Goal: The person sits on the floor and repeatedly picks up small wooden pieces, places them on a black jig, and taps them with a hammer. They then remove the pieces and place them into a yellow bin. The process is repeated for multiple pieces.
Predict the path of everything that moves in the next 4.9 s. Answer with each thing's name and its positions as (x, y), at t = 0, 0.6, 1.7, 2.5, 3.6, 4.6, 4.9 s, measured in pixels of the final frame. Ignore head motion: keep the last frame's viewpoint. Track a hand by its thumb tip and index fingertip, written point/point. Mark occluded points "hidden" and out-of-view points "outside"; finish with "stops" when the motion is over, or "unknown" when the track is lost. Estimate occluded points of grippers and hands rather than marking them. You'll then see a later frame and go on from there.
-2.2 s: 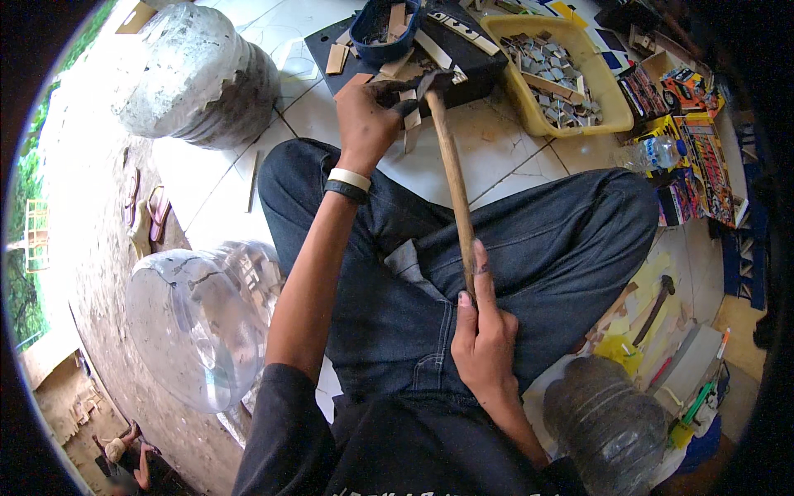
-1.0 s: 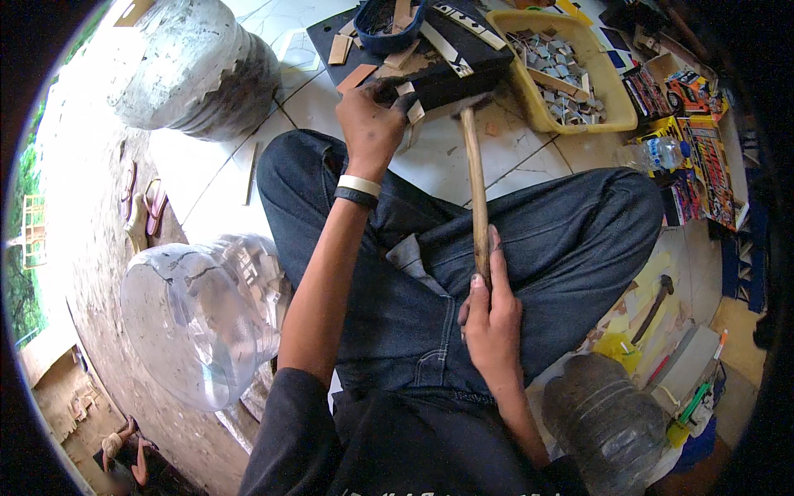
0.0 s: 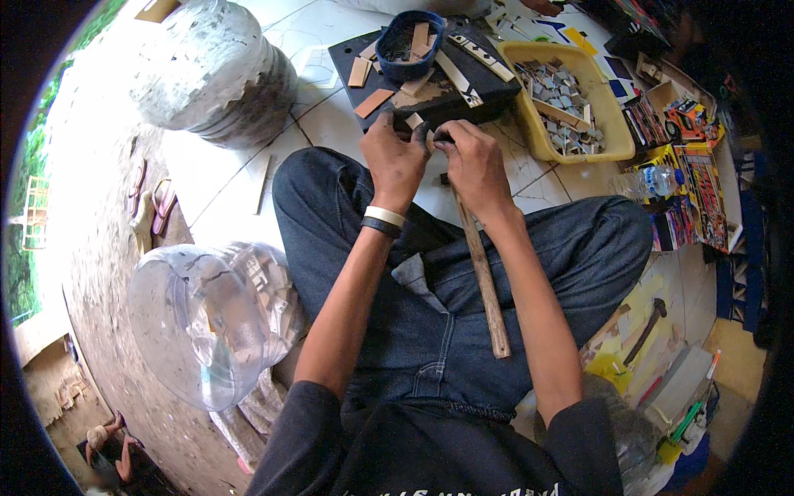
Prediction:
left hand: (425, 124)/(411, 116) (424, 126)/(405, 121) (417, 129)/(407, 131) stops

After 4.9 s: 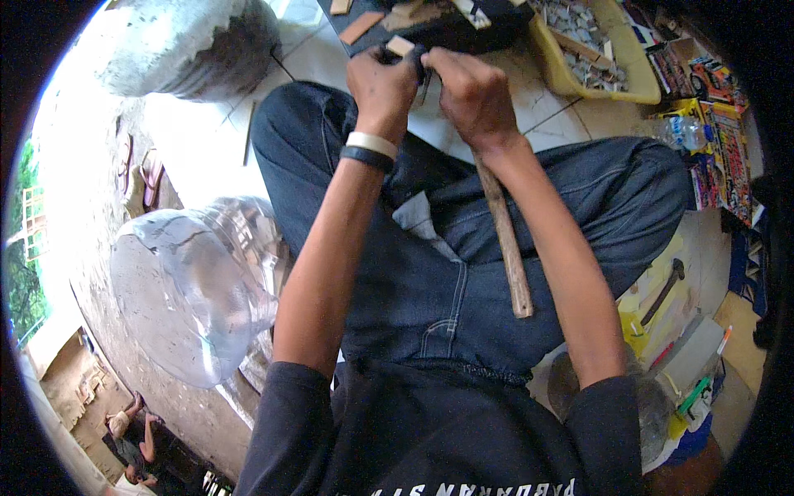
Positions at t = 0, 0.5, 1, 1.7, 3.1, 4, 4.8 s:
left hand: (416, 49)/(409, 56) (410, 58)/(404, 63) (408, 56)/(405, 61) (409, 56)/(408, 57) (414, 61)/(413, 61) (401, 58)/(404, 60) (404, 56)/(403, 57)
right hand: (436, 69)/(432, 62) (435, 77)/(453, 48) (426, 78)/(440, 62) (431, 78)/(440, 68) (455, 110)/(473, 88) (417, 79)/(421, 58) (417, 78)/(421, 59)

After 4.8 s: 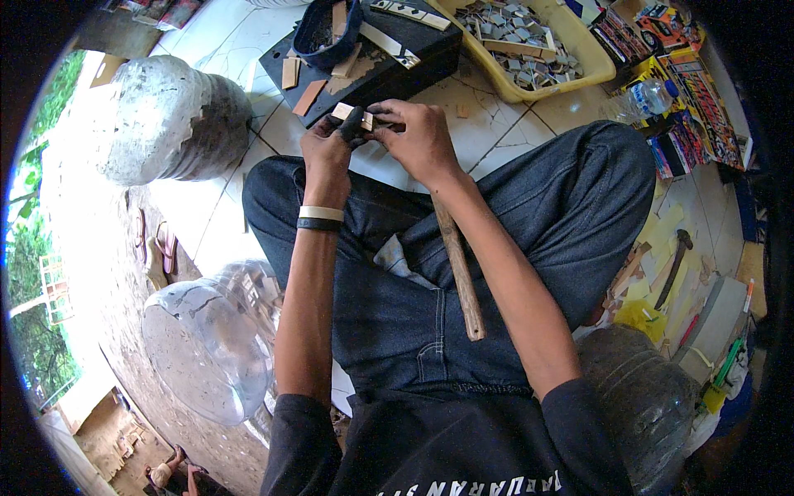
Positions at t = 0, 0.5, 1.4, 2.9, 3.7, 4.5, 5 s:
wooden-handled hammer: (453, 247) (453, 247) (453, 247) (453, 247) (448, 239) (431, 172) (409, 165)
joined wooden strip assembly: (361, 120) (363, 119) (363, 121) (364, 119) (367, 120) (372, 115) (378, 115)
right hand: (371, 130)/(371, 111) (375, 130)/(378, 103) (377, 134)/(376, 114) (377, 133)/(377, 111) (433, 188)/(441, 148) (473, 218)/(451, 158) (465, 221)/(449, 163)

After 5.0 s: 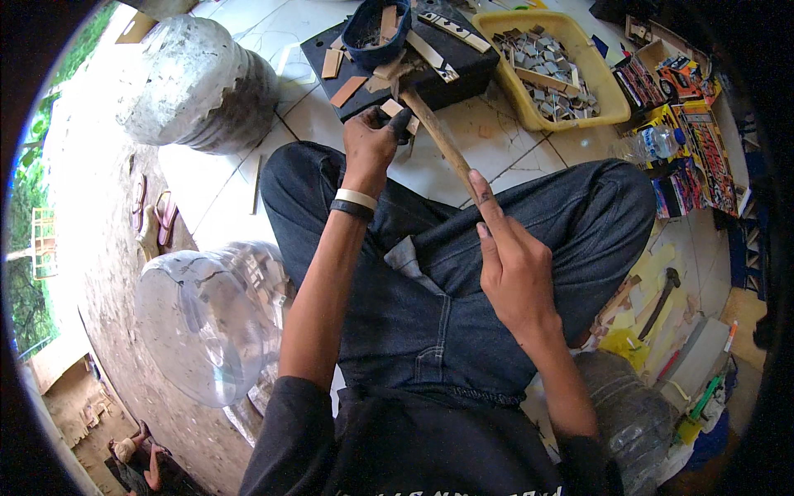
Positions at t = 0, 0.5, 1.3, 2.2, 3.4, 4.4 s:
wooden-handled hammer: (462, 167) (451, 173) (461, 166) (455, 168) (505, 188) (543, 209)
joined wooden strip assembly: (407, 120) (395, 121) (400, 120) (401, 121) (404, 130) (436, 140)
left hand: (402, 113)/(402, 112) (396, 114)/(399, 114) (397, 110)/(396, 114) (393, 116)/(396, 113) (398, 117)/(400, 116) (353, 134)/(378, 116)
right hand: (481, 231)/(477, 175) (479, 236)/(469, 182) (485, 231)/(475, 176) (473, 230)/(473, 175) (500, 201)/(501, 183) (483, 145)/(481, 135)

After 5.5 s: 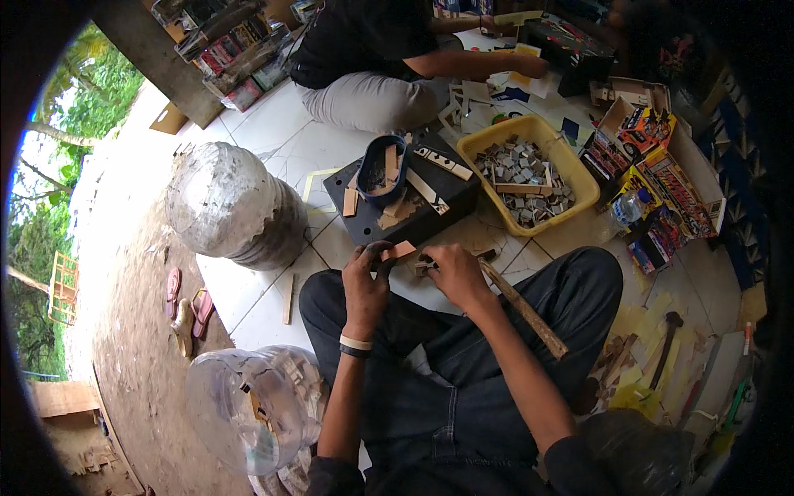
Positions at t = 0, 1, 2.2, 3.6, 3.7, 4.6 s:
left hand: (391, 257)/(388, 245) (398, 250)/(402, 243) (418, 264)/(416, 249) (413, 266)/(415, 258) stops

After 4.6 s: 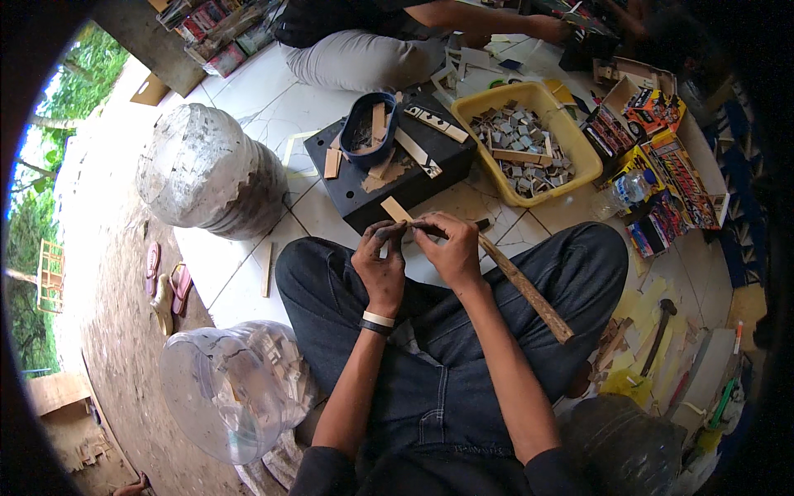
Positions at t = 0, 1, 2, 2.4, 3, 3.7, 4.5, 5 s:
left hand: (398, 233)/(400, 223) (387, 232)/(387, 219) (397, 235)/(395, 224) (396, 235)/(395, 225) (395, 234)/(393, 227) (368, 128)/(361, 123) (360, 120)/(358, 121) (353, 148)/(352, 142)
right hand: (419, 230)/(419, 221) (414, 230)/(414, 219) (415, 228)/(414, 221) (417, 226)/(413, 222) (415, 233)/(413, 223) (409, 238)/(411, 231) stops

